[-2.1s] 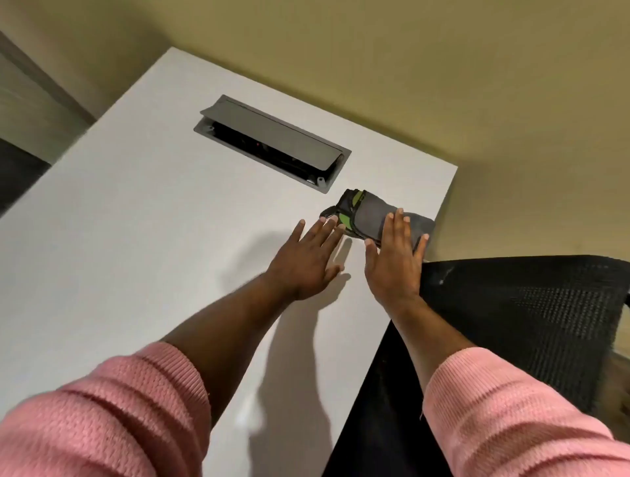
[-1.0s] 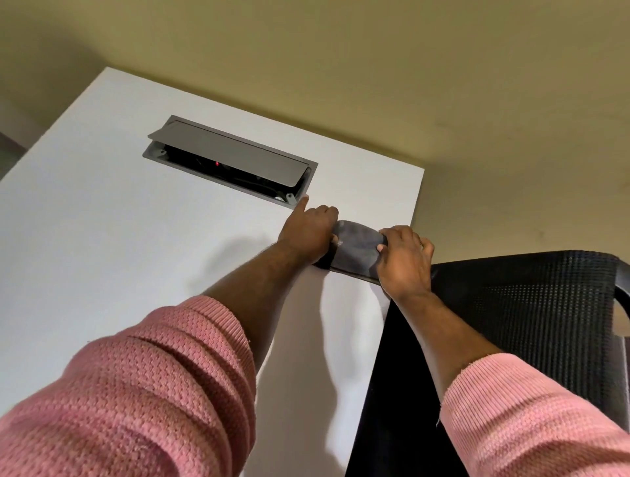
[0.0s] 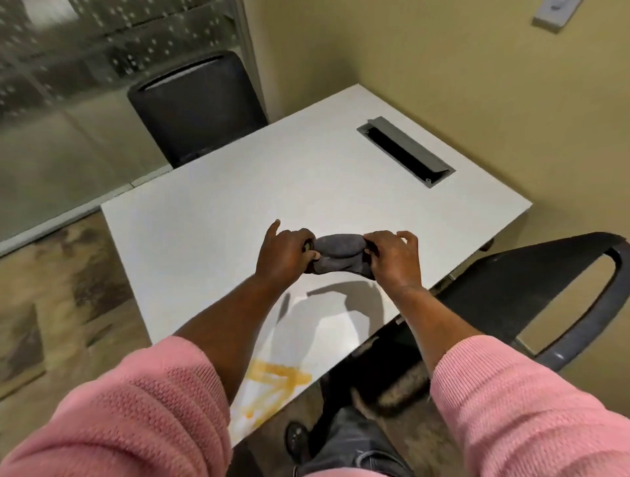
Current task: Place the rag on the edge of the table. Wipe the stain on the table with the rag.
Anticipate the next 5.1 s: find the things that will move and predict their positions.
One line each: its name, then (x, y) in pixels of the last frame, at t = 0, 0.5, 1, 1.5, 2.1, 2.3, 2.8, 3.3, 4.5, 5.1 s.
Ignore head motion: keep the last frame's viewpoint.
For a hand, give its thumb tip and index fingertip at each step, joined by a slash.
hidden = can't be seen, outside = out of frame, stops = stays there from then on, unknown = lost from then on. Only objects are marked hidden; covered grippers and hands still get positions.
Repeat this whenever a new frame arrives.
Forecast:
gray and green rag: (341, 255) (279, 356) (286, 387) (281, 376) (282, 384) (265, 380) (268, 394) (278, 392) (260, 391) (287, 396)
left hand: (313, 254)/(309, 250) (251, 354)/(249, 346) (258, 389)/(253, 385) (321, 370)/(295, 345) (315, 378)/(295, 355) (297, 370)/(277, 349) (295, 372)/(272, 359) (304, 376)/(278, 364) (280, 373)/(255, 362) (311, 387)/(287, 371)
right hand: (373, 250)/(364, 245) (314, 333)/(303, 326) (302, 353)/(290, 344) (308, 330)/(293, 318) (299, 341)/(281, 326) (294, 337)/(278, 322) (282, 334)/(267, 319) stops

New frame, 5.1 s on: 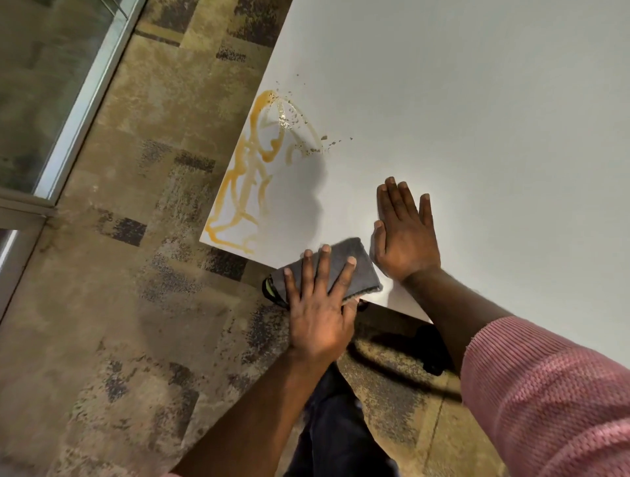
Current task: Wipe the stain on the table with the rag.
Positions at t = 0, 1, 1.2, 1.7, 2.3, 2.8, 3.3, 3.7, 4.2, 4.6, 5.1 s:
gray and green rag: (324, 277) (308, 229) (310, 219) (317, 228) (319, 178) (323, 150) (319, 139) (310, 127) (296, 104) (282, 120) (268, 127)
left hand: (352, 298)/(348, 258) (334, 234)/(325, 197) (346, 225)/(333, 186) (348, 226)/(340, 192) (347, 182)/(341, 150) (353, 152)/(362, 122) (345, 143)/(345, 101) (326, 116)/(317, 82) (317, 94)/(302, 65) (296, 108)/(279, 87) (281, 115)/(265, 93)
right hand: (381, 223)/(387, 187) (381, 222)/(389, 186) (380, 221)/(388, 186) (382, 221)/(388, 187) (380, 181)/(386, 144) (379, 179)/(383, 143) (375, 170)/(381, 139) (369, 162)/(376, 128) (369, 163)/(375, 130) (368, 162)/(374, 129) (351, 150)/(351, 115)

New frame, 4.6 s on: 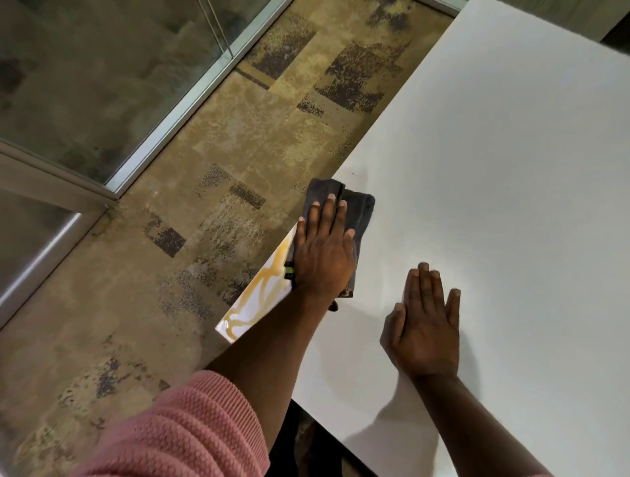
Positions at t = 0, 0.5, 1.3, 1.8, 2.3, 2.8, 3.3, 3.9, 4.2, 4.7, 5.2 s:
gray and green rag: (330, 237) (314, 240) (290, 254) (260, 298) (239, 328) (243, 339) (284, 377) (331, 433) (242, 334) (266, 287) (289, 326)
left hand: (347, 232)/(337, 204) (331, 235)/(322, 207) (301, 234)/(287, 222) (263, 280)/(249, 273) (236, 304)/(232, 299) (230, 335)/(210, 324) (270, 364)/(245, 360) (317, 414)/(282, 402) (223, 328)/(211, 315) (266, 273)/(262, 255) (315, 342)/(313, 309)
right hand: (405, 308)/(421, 273) (390, 291)/(401, 254) (379, 283)/(394, 248) (374, 281)/(390, 249) (358, 316)/(377, 281) (354, 320)/(374, 282) (356, 318)/(374, 281) (356, 318)/(373, 282) (354, 319)/(373, 281) (352, 320)/(370, 281) (358, 319)/(372, 282)

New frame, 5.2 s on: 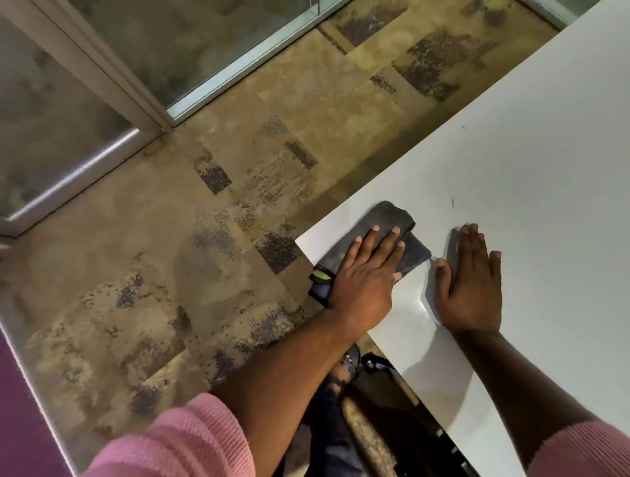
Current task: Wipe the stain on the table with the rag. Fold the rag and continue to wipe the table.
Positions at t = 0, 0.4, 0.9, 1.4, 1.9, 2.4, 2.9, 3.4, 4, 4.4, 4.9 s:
gray and green rag: (370, 254) (422, 258) (421, 260) (476, 228) (497, 237) (491, 188) (440, 178) (415, 168) (401, 189) (405, 193) (504, 124)
left hand: (395, 274)/(398, 244) (443, 290)/(456, 256) (383, 220)/(394, 190) (387, 232)/(396, 198) (391, 228)/(394, 193) (389, 228)/(391, 192) (389, 230)/(390, 191) (385, 208)/(379, 171) (426, 168)/(388, 152) (407, 166)/(385, 155) (421, 138)/(433, 124)
right hand: (446, 261)/(466, 231) (492, 289)/(518, 275) (400, 238)/(441, 225) (454, 201)/(492, 187) (464, 211)/(516, 195) (458, 170)/(509, 147) (412, 181)/(430, 141) (371, 168)/(394, 137) (434, 176)/(462, 166) (435, 175)/(459, 163) (561, 189)/(574, 172)

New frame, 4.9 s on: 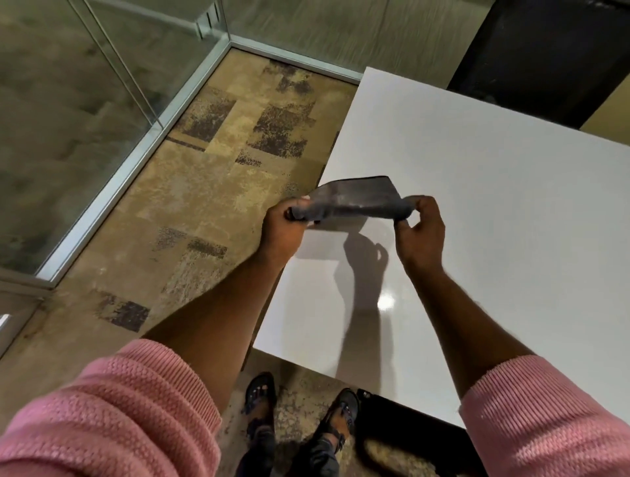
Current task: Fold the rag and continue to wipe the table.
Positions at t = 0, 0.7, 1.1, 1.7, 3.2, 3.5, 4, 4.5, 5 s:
gray and green rag: (350, 200) (337, 273) (337, 248) (361, 249) (293, 358) (325, 362) (358, 377) (330, 334) (339, 335)
left hand: (306, 227)/(309, 214) (376, 300)/(373, 268) (373, 267)/(366, 240) (395, 258)/(392, 234) (292, 332)/(266, 325) (338, 346)/(303, 344) (375, 361)/(339, 352) (362, 311)/(336, 289) (337, 298)/(335, 270)
right hand: (402, 225)/(402, 212) (390, 311)/(394, 285) (388, 309)/(394, 282) (403, 308)/(414, 281) (394, 310)/(412, 287) (384, 299)/(404, 277) (389, 303)/(404, 281) (395, 303)/(401, 286) (380, 308)/(382, 291)

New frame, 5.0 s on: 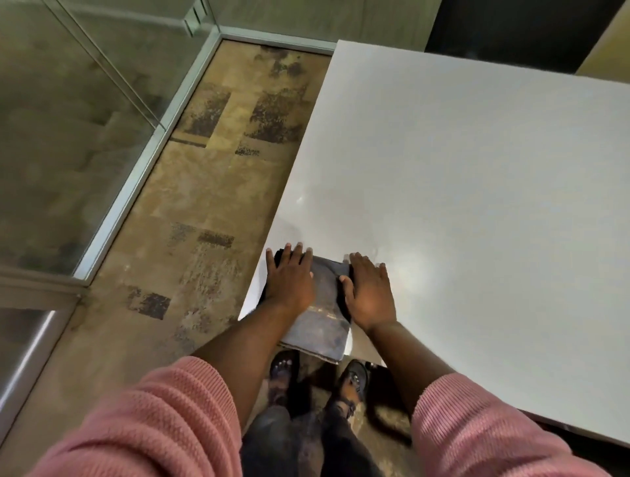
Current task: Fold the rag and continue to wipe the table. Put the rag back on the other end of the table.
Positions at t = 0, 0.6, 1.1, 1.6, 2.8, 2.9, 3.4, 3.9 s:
gray and green rag: (311, 305) (306, 305) (306, 314) (381, 252) outside outside outside outside
left hand: (308, 271)/(306, 245) (289, 261)/(290, 255) (307, 271)/(308, 269) (387, 194)/(393, 201) outside outside outside outside
right hand: (347, 277)/(352, 261) (345, 282)/(342, 263) (353, 300)/(354, 270) (436, 272)/(432, 257) outside outside outside outside

